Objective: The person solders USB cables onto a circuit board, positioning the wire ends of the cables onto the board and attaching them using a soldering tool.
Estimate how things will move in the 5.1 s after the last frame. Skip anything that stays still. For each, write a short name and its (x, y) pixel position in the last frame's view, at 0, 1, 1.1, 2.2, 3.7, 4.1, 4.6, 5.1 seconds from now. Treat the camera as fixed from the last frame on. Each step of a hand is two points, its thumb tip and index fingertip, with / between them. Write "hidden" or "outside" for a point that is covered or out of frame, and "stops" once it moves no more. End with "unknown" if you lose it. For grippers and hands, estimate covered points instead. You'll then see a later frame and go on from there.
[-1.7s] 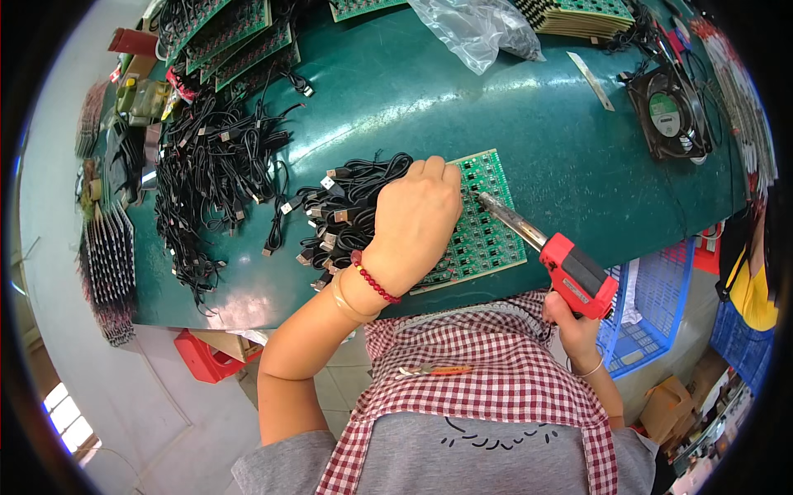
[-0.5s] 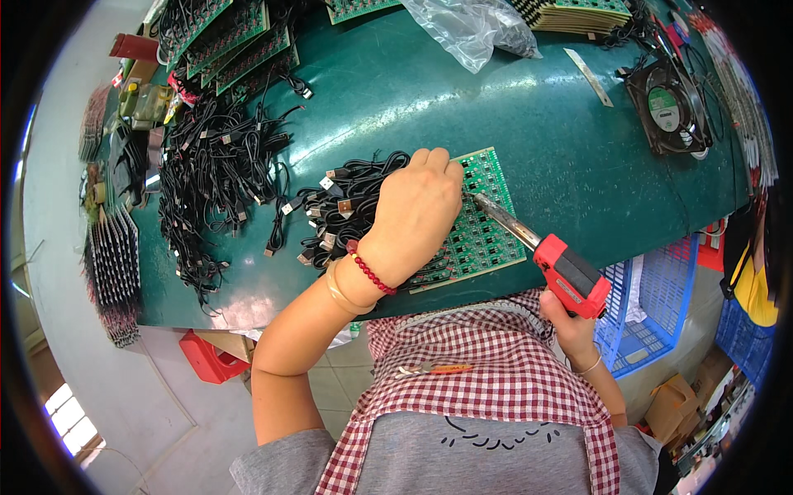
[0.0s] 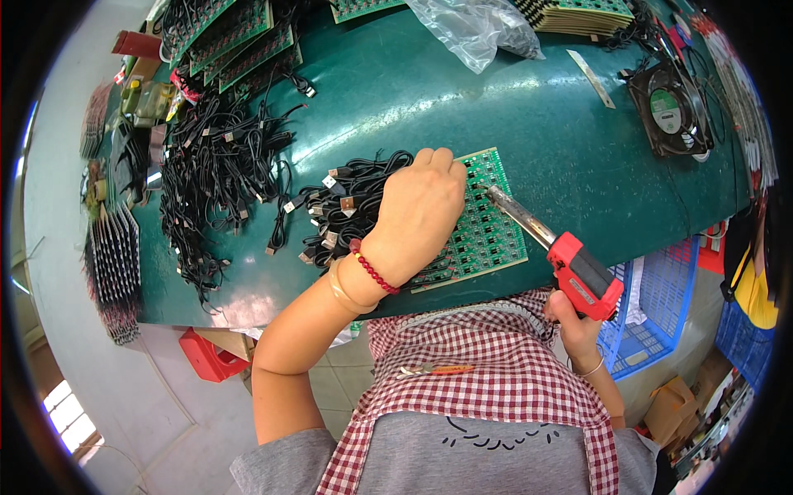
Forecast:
red soldering gun: (574, 262) (627, 241) (628, 236) (561, 197) (600, 216) (575, 265) (562, 266) (572, 267)
black USB cable: hidden (380, 77) (384, 87) (500, 264) hidden hidden hidden hidden
left hand: (451, 191)/(448, 184) (366, 89)/(376, 92) (387, 98)/(395, 110) (496, 274)/(485, 263) (455, 209)/(450, 208) (454, 203)/(444, 202) stops
right hand: (554, 297)/(556, 282) (599, 276)/(599, 249) (599, 273)/(600, 244) (517, 269)/(525, 228) (571, 259)/(571, 230) (557, 300)/(558, 290) (542, 304)/(547, 288) (550, 303)/(553, 293)

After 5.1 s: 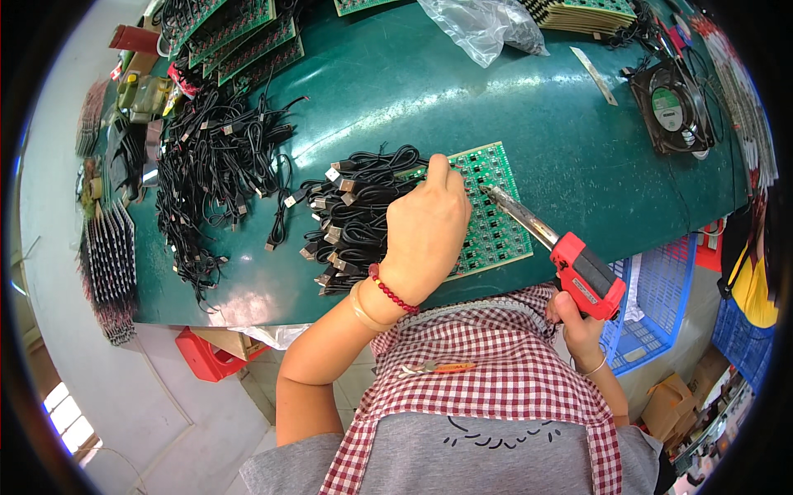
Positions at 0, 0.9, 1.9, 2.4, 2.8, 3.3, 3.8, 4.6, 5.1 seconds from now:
red soldering gun: (576, 262) (572, 266) (565, 273) (567, 274) (579, 269) (603, 258) (589, 269) (564, 273) (572, 273)
right hand: (554, 298)/(557, 288) (558, 297)/(556, 293) (543, 308)/(548, 289) (545, 307)/(548, 294) (553, 302)/(555, 291) (576, 286)/(578, 261) (567, 298)/(568, 278) (542, 309)/(547, 290) (548, 306)/(552, 292)

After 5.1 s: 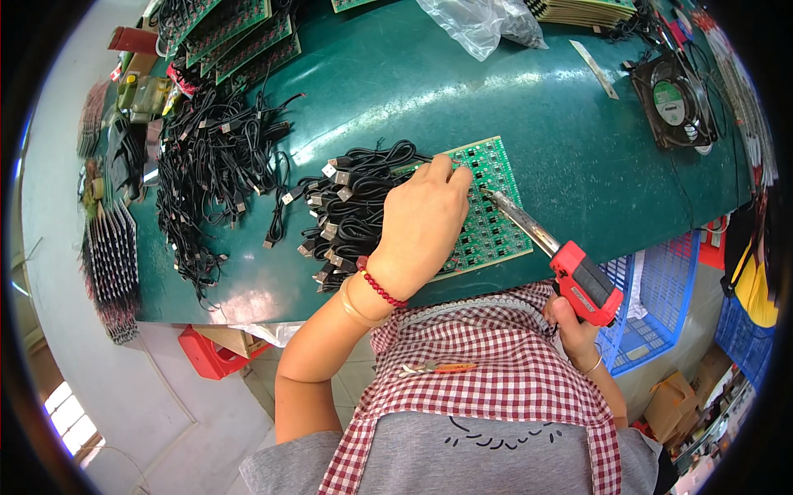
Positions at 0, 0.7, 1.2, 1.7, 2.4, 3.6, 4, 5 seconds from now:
red soldering gun: (574, 270) (606, 249) (751, 282) (738, 224) (741, 246) (720, 230) (593, 185) (636, 198)
black USB cable: hidden hidden hidden hidden (265, 123) (280, 114) (324, 209) (299, 160)
right hand: (550, 304)/(554, 289) (582, 279)/(579, 255) (734, 257)/(736, 239) (719, 212)/(718, 208) (727, 246)/(726, 230) (680, 247)/(685, 213) (525, 242)/(540, 190) (575, 241)/(594, 196)

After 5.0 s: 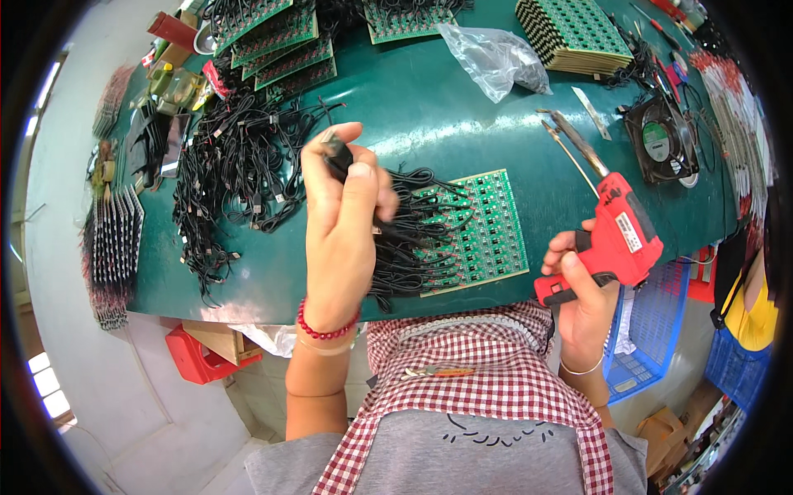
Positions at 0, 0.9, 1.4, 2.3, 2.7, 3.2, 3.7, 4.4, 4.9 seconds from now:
red soldering gun: (619, 220) (535, 215) (552, 213) (552, 209) (541, 209) (544, 213) (594, 278) (564, 290) (570, 293)
black USB cable: (343, 166) (384, 252) (488, 262) (489, 249) (491, 260) (491, 255) hidden hidden hidden
left hand: (381, 175)/(367, 131) (415, 262)/(376, 223) (476, 268)/(476, 261) (472, 251)/(474, 249) (475, 260)/(483, 254) (476, 254)/(482, 245) (463, 225)/(465, 222) stops
right hand: (567, 257)/(584, 221) (494, 263)/(498, 254) (506, 261)/(509, 251) (511, 256)/(525, 225) (500, 263)/(514, 227) (506, 261)/(511, 252) (569, 307)/(574, 285) (547, 319)/(552, 310) (544, 327)/(551, 307)

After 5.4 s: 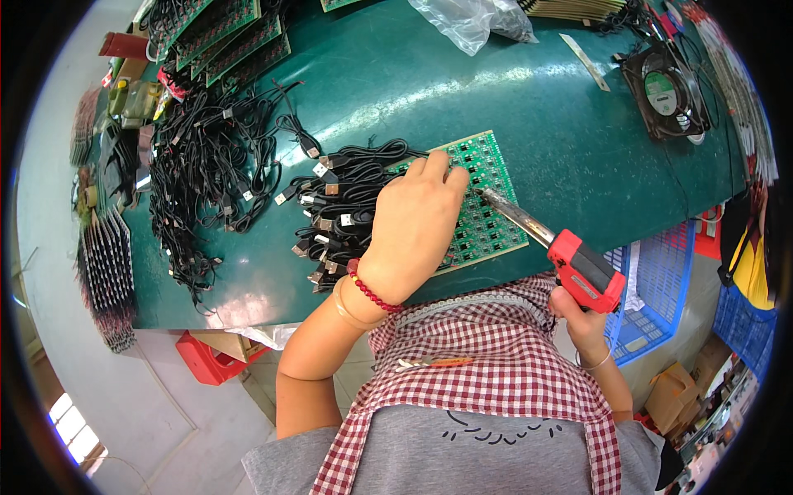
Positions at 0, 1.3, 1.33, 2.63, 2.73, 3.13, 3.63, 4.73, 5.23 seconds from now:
red soldering gun: (574, 259) (579, 261) (579, 259) (569, 269) (567, 270) (567, 271) (588, 265) (625, 243) (577, 204)
black USB cable: (300, 134) (300, 134) (300, 134) (300, 134) (300, 134) (300, 134) (300, 134) (310, 65) (483, 265)
left hand: (450, 194)/(450, 188) (452, 195)/(449, 189) (451, 194)/(448, 187) (458, 195)/(455, 190) (458, 195)/(454, 190) (457, 195)/(453, 190) (458, 193)/(454, 190) (314, 77)/(321, 86) (498, 251)/(493, 261)
right hand: (551, 298)/(556, 274) (555, 300)/(564, 271) (555, 298)/(564, 269) (553, 298)/(555, 301) (552, 298)/(555, 299) (550, 301)/(553, 294) (564, 297)/(569, 274) (598, 272)/(598, 246) (516, 253)/(523, 232)

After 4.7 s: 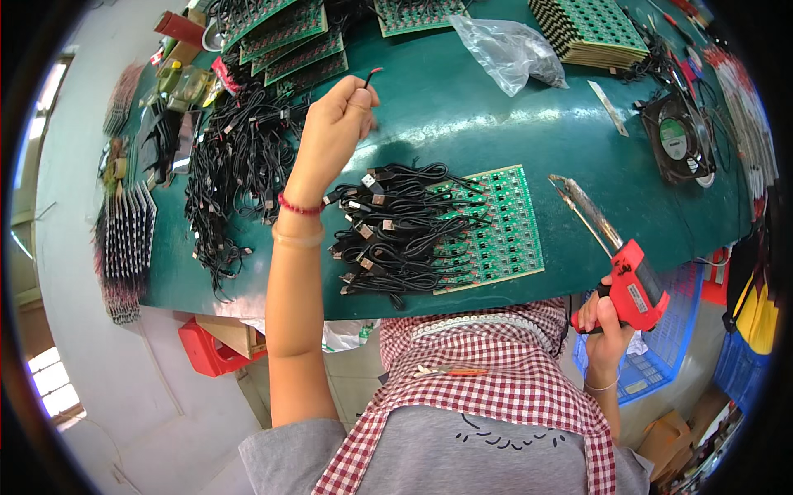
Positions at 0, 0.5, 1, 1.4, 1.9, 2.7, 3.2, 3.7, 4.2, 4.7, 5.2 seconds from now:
red soldering gun: (631, 273) (590, 232) (580, 230) (563, 232) (581, 224) (568, 225) (570, 229) (613, 237) (584, 300) (577, 303) (575, 301)
black USB cable: (367, 83) (506, 281) (481, 280) (503, 283) (470, 280) (484, 286) (500, 274) hidden hidden hidden hidden
left hand: (371, 95)/(376, 104) (518, 269)/(513, 278) (505, 280)/(497, 280) (502, 282)/(494, 280) (502, 280)/(495, 282) (506, 279)/(498, 282) (510, 273)/(506, 268) (490, 244)/(484, 244) (484, 233)/(476, 228) stops
right hand: (604, 299)/(606, 276) (534, 272)/(542, 253) (537, 278)/(543, 266) (524, 281)/(530, 267) (531, 282)/(547, 241) (524, 277)/(532, 259) (529, 277)/(537, 259) (573, 274)/(580, 248) (565, 334)/(566, 323) (555, 337)/(559, 322) (559, 329)/(560, 330)

